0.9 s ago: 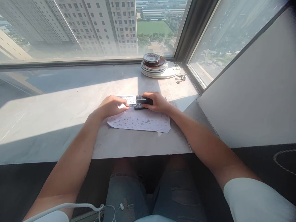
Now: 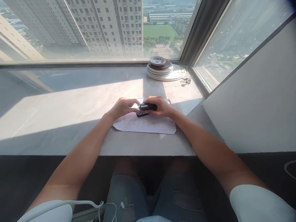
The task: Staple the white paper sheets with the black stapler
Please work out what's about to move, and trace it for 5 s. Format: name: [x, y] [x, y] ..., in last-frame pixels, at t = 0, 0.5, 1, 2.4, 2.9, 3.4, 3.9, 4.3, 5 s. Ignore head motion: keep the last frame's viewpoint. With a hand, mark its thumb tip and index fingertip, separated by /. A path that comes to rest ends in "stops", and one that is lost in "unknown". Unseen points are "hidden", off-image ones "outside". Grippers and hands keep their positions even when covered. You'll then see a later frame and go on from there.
black stapler: [147, 109] [148, 106] [173, 91] [162, 96] [162, 96] [167, 98] [172, 94] [172, 90] [149, 104]
white paper sheets: [145, 120] [145, 120] [137, 110] [136, 109] [136, 109] [136, 110] [137, 109] [137, 109] [144, 117]
left hand: [140, 110]/[138, 108] [140, 107]/[139, 105] [131, 104]/[131, 101] [131, 105]/[131, 101] [131, 105]/[130, 101] [131, 105]/[131, 101] [131, 105]/[130, 101] [132, 105]/[131, 102] [130, 108]/[135, 104]
right hand: [145, 112]/[144, 108] [145, 110]/[145, 104] [173, 91]/[171, 88] [159, 92]/[164, 99] [158, 94]/[163, 101] [156, 96]/[160, 98] [167, 89]/[172, 91] [169, 87]/[175, 89] [150, 94]/[148, 100]

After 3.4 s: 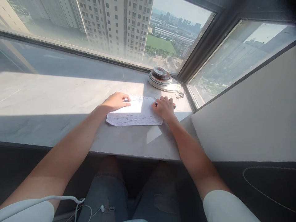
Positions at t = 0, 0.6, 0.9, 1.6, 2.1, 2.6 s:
black stapler: [164, 105] [169, 103] [170, 100] [149, 108] stops
white paper sheets: [136, 111] [136, 111] [136, 111] [142, 119] stops
left hand: [131, 105]/[130, 102] [130, 105]/[130, 102] [131, 106]/[131, 103] [130, 109]/[134, 106] [136, 113]/[137, 104] [138, 106]/[136, 104]
right hand: [155, 102]/[157, 105] [166, 98]/[170, 101] [167, 97]/[172, 99] [152, 99]/[148, 104] [155, 96]/[150, 105] [157, 97]/[153, 106]

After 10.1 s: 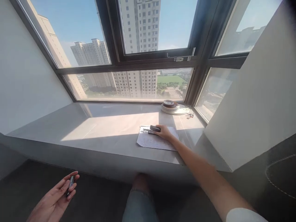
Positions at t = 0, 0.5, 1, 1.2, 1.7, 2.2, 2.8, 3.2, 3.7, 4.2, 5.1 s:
strip of staples: [71, 183] [135, 131] [151, 126] [153, 126] [167, 118] [172, 118] [168, 119] [155, 116] [143, 122] [132, 127] [132, 127]
left hand: [71, 182]/[72, 173] [135, 130]/[137, 129] [151, 125]/[151, 128] [153, 126]/[153, 128] [135, 127]/[137, 127] [134, 132]/[136, 130] [136, 131]/[136, 134] [138, 135]/[138, 138] [138, 135]/[138, 137] [138, 135]/[138, 138] [136, 133]/[140, 131]
right hand: [154, 131]/[155, 130] [151, 132]/[151, 130] [155, 128]/[152, 127] [157, 126]/[155, 125] [167, 117]/[167, 119] [173, 119]/[172, 119] [169, 118]/[169, 119] [155, 116]/[156, 116] [131, 126]/[132, 125] [150, 125]/[149, 126] [156, 133]/[153, 128]

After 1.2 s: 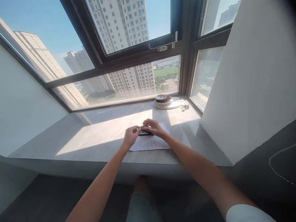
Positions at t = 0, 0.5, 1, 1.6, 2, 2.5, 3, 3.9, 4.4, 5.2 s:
strip of staples: [141, 128] [157, 116] [164, 115] [159, 116] [143, 117] [132, 125] [123, 131] stops
left hand: [141, 128]/[143, 130] [124, 132]/[127, 131] [125, 137]/[127, 134] [127, 135]/[128, 139] [131, 139]/[130, 142] [130, 139]/[131, 141] [130, 139]/[130, 142] [128, 138]/[131, 134] [132, 137]/[135, 135] [139, 139]/[141, 138]
right hand: [144, 128]/[143, 126] [157, 115]/[157, 117] [165, 116]/[164, 116] [160, 116]/[161, 117] [143, 116]/[145, 117] [123, 130]/[124, 129] [139, 127]/[139, 128] [148, 134]/[144, 129] [148, 136]/[143, 131] [150, 139]/[145, 132]

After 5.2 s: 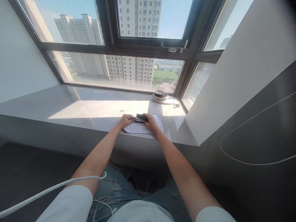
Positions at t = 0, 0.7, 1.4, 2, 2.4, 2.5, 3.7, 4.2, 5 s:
strip of staples: hidden hidden hidden hidden hidden hidden hidden [135, 121] [162, 114]
left hand: [136, 119]/[137, 119] [137, 126]/[136, 113] [132, 123]/[133, 121] [126, 113]/[131, 116] [130, 117]/[131, 117] [131, 119]/[131, 117] [134, 118]/[134, 122] [137, 124]/[137, 125] [136, 122]/[133, 124]
right hand: [145, 121]/[142, 115] [144, 121]/[141, 115] [152, 115]/[149, 115] [150, 116]/[146, 118] [145, 121]/[144, 118] [145, 121]/[144, 118] [144, 119]/[144, 117] [138, 124]/[137, 125] [166, 116]/[165, 114]

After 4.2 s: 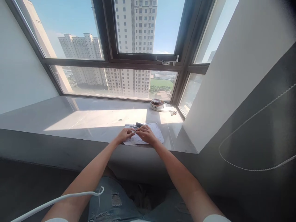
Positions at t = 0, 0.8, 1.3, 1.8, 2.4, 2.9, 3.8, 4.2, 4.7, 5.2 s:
strip of staples: [120, 120] [120, 120] [120, 120] [122, 120] [123, 120] [134, 127] [133, 127] [133, 127] [133, 127] hidden
strip of staples: [134, 130] [160, 122] stops
left hand: [136, 133]/[136, 134] [135, 131]/[132, 134] [119, 123]/[120, 125] [120, 125]/[121, 125] [122, 122]/[125, 121] [134, 126]/[134, 127] [132, 126]/[135, 125] [132, 126]/[134, 125] [134, 126]/[133, 128] [134, 127]/[135, 128]
right hand: [137, 133]/[136, 134] [164, 124]/[163, 122] [163, 128]/[161, 126] [164, 127]/[162, 126] [164, 127]/[162, 126] stops

